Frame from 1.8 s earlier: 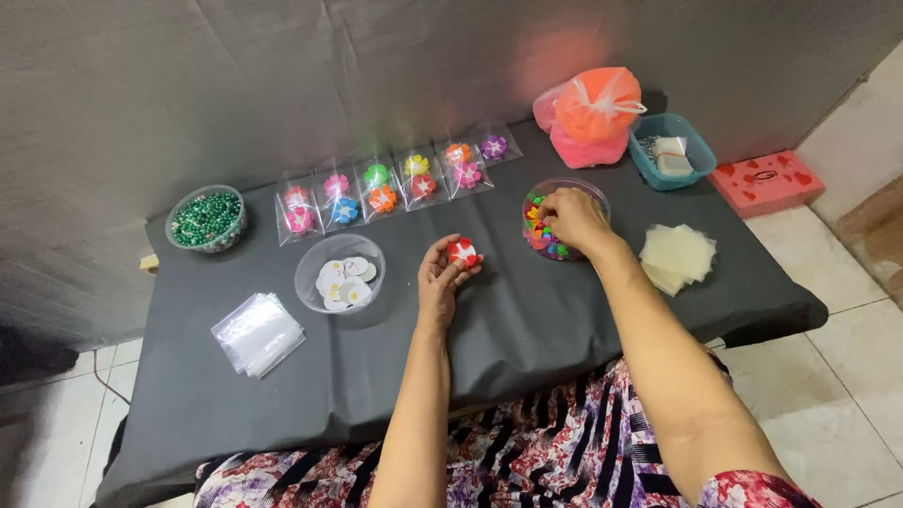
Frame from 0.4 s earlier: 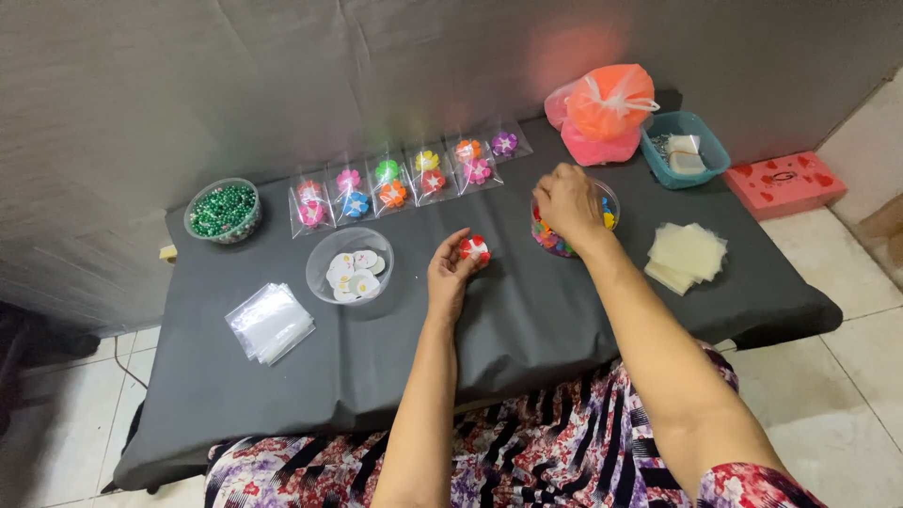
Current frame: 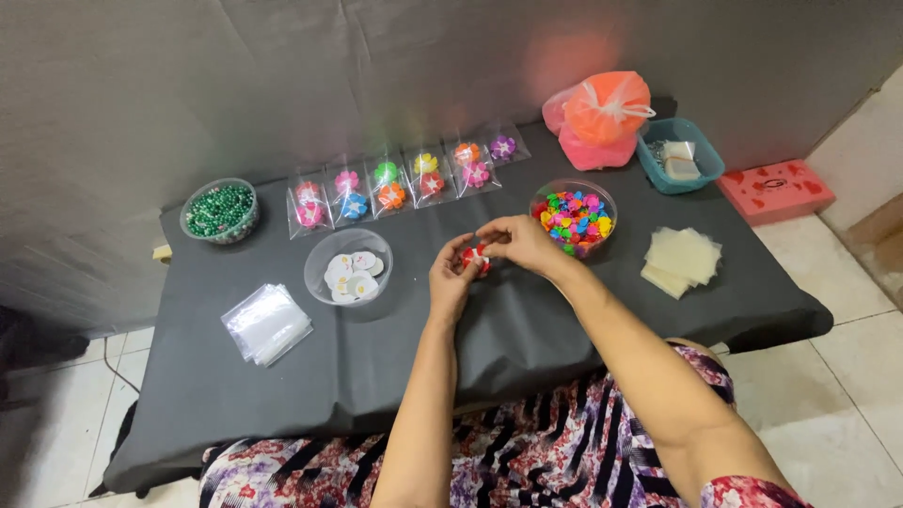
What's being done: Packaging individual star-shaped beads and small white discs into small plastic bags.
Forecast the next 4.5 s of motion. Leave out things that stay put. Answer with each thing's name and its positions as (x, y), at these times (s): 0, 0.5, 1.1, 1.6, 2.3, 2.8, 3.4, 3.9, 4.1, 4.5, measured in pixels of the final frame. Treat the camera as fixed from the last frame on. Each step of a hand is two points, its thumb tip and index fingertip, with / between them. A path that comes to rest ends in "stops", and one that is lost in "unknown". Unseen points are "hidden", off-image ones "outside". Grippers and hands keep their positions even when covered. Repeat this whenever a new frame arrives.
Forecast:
small red bead: hidden hidden hidden hidden hidden (518, 215) (489, 252) stops
right hand: (485, 256)/(478, 237) (485, 254)/(481, 244) (485, 256)/(480, 246) (563, 210)/(557, 209) (559, 222)/(562, 226) (522, 218)/(519, 208) (498, 252)/(496, 232) (497, 257)/(498, 239) (497, 256)/(498, 239) (494, 248)/(493, 228)

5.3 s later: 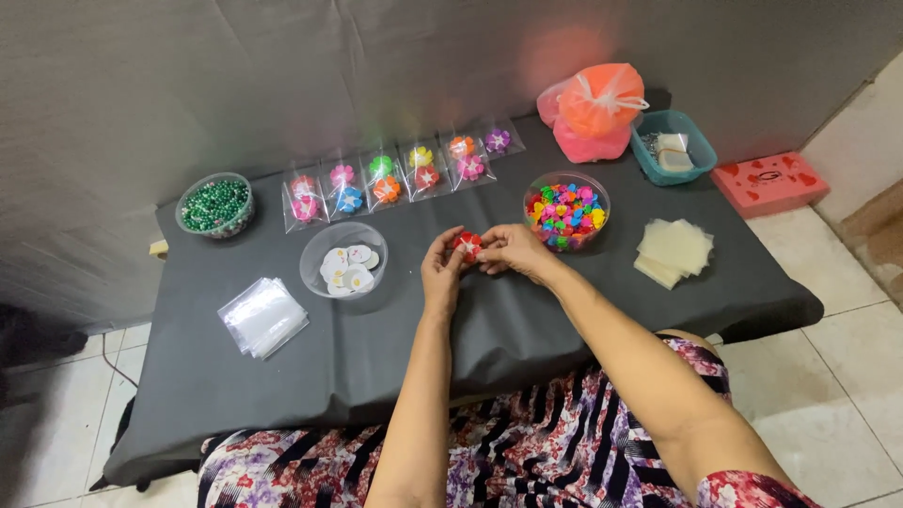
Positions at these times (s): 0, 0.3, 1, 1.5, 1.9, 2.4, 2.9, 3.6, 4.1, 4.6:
small clear plastic bag: hidden hidden hidden hidden (253, 318) (255, 313) (259, 313) (418, 252) (462, 242) (463, 231)
clear tub of white discs: (344, 262) (344, 262) (344, 262) (344, 262) (344, 262) (344, 262) (344, 262) (344, 262) (336, 265) (322, 267)
left hand: (463, 244)/(460, 227) (467, 249)/(462, 230) (473, 252)/(465, 232) (341, 243)/(318, 227) (247, 326)/(209, 327) (236, 325)/(207, 325) (227, 330)/(220, 332) (388, 257)/(376, 230) (381, 279)/(364, 263) (399, 270)/(394, 267)
right hand: (480, 257)/(478, 245) (482, 249)/(481, 240) (482, 250)/(483, 249) (491, 260)/(498, 250) (493, 264)/(497, 256) (495, 264)/(500, 256) (497, 261)/(504, 258) (473, 247)/(466, 225) (479, 239)/(481, 236) (484, 227)/(486, 228)

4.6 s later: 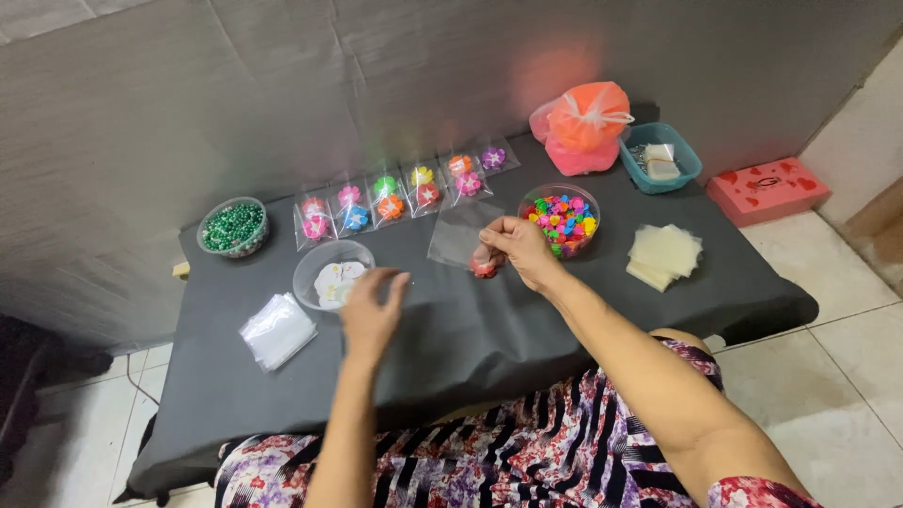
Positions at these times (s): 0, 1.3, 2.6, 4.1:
white disc with red petal beads: (484, 265) (484, 265) (490, 267) (444, 303)
small clear plastic bag: (463, 238) (451, 316) (450, 307) (447, 306)
left hand: (404, 275)/(399, 273) (442, 299)/(444, 288) (429, 291)/(434, 291) (433, 288)/(437, 284)
right hand: (481, 235)/(484, 236) (456, 289)/(463, 294) (479, 278)/(486, 262) (445, 294)/(444, 288)

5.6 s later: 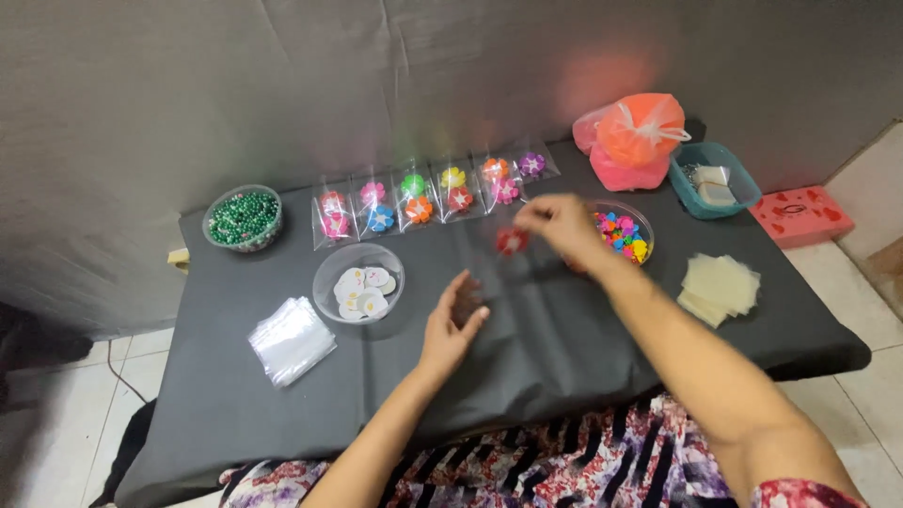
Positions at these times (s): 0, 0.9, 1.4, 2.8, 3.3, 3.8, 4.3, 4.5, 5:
white disc with red petal beads: (511, 241) (547, 187) stops
small clear plastic bag: (502, 250) (542, 179) stops
left hand: (487, 314)/(467, 275) (501, 337)/(500, 297) (500, 339)/(499, 299) (503, 340)/(508, 305) (502, 350)/(511, 312) (360, 299)/(357, 278) (357, 281)/(358, 274) (369, 286)/(366, 272) (369, 265)/(361, 263)
right hand: (518, 225)/(521, 225) (556, 170)/(573, 155) (539, 202)/(551, 154) (729, 405)/(730, 392) (723, 348)/(732, 346) (603, 237)/(606, 236) (596, 229)/(597, 230) (603, 221)/(606, 226) (626, 213)/(624, 214)

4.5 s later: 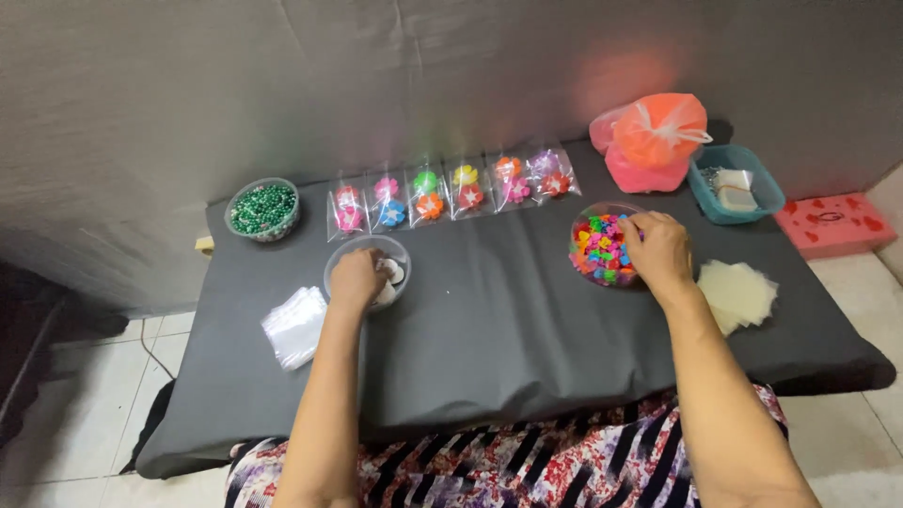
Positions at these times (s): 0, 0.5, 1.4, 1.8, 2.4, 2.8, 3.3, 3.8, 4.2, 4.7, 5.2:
small white disc: hidden hidden (503, 260) (500, 261) (509, 268) (519, 277) (522, 280) (521, 280) (515, 266) stops
small green bead: hidden hidden hidden (589, 232) (536, 252) (528, 261) (530, 265) (526, 271) (516, 255) stops
left hand: (384, 275)/(382, 261) (383, 255)/(376, 252) (487, 255)/(499, 243) (500, 268)/(497, 243) (508, 267)/(513, 256) (517, 276)/(517, 265) (521, 279)/(516, 271) (521, 280)/(517, 271) (511, 271)/(506, 247) stops
right hand: (624, 223)/(627, 229) (648, 216)/(647, 217) (583, 246)/(583, 245) (596, 233)/(594, 228) (541, 258)/(529, 247) (533, 266)/(527, 237) (534, 270)/(529, 251) (531, 273)/(529, 259) (620, 233)/(616, 228) (608, 254)/(604, 253) (609, 253)/(610, 255)

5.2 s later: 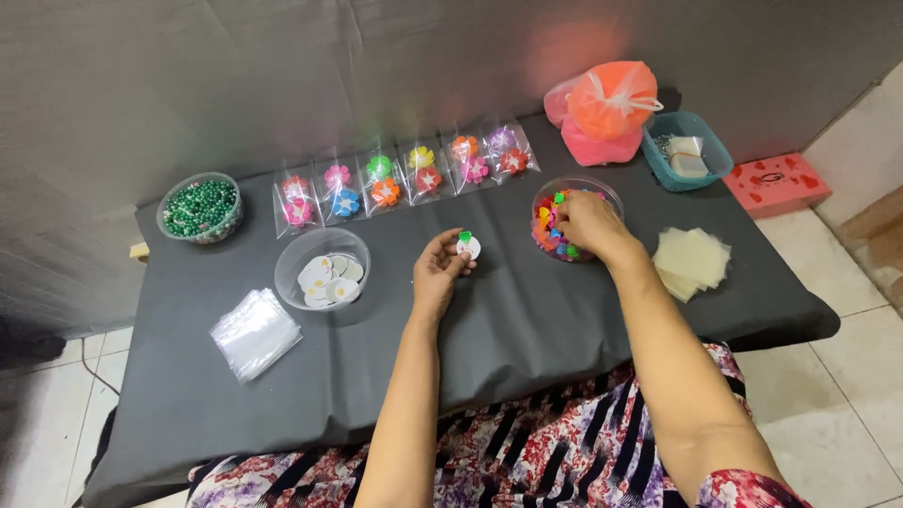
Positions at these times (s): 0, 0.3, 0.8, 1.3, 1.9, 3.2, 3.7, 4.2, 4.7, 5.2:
small white disc: (468, 247) (468, 246) (466, 250) (467, 249) (472, 254) (481, 260) (480, 256) (471, 250) (469, 249) (457, 247)
small green bead: (466, 236) (465, 235) (463, 239) (465, 238) (473, 243) (482, 251) (481, 246) (466, 240) (466, 239) (452, 239)
small green bead: (559, 198) (560, 197) (546, 195) (490, 234) (487, 246) (492, 257) (491, 253) (478, 243) (476, 241) (463, 239)
left hand: (467, 254)/(459, 231) (466, 253)/(457, 228) (465, 256)/(458, 232) (466, 255)/(458, 230) (470, 257)/(467, 238) (479, 263)/(476, 255) (476, 258)/(475, 251) (469, 254)/(462, 247) (467, 254)/(459, 246) (461, 253)/(453, 229)
right hand: (563, 227)/(565, 230) (569, 206)/(568, 202) (553, 197)/(548, 186) (491, 241)/(491, 217) (490, 251)/(488, 232) (484, 250)/(480, 244) (486, 241)/(484, 227) (482, 250)/(478, 236) (482, 249)/(479, 229) (601, 179)/(597, 172)

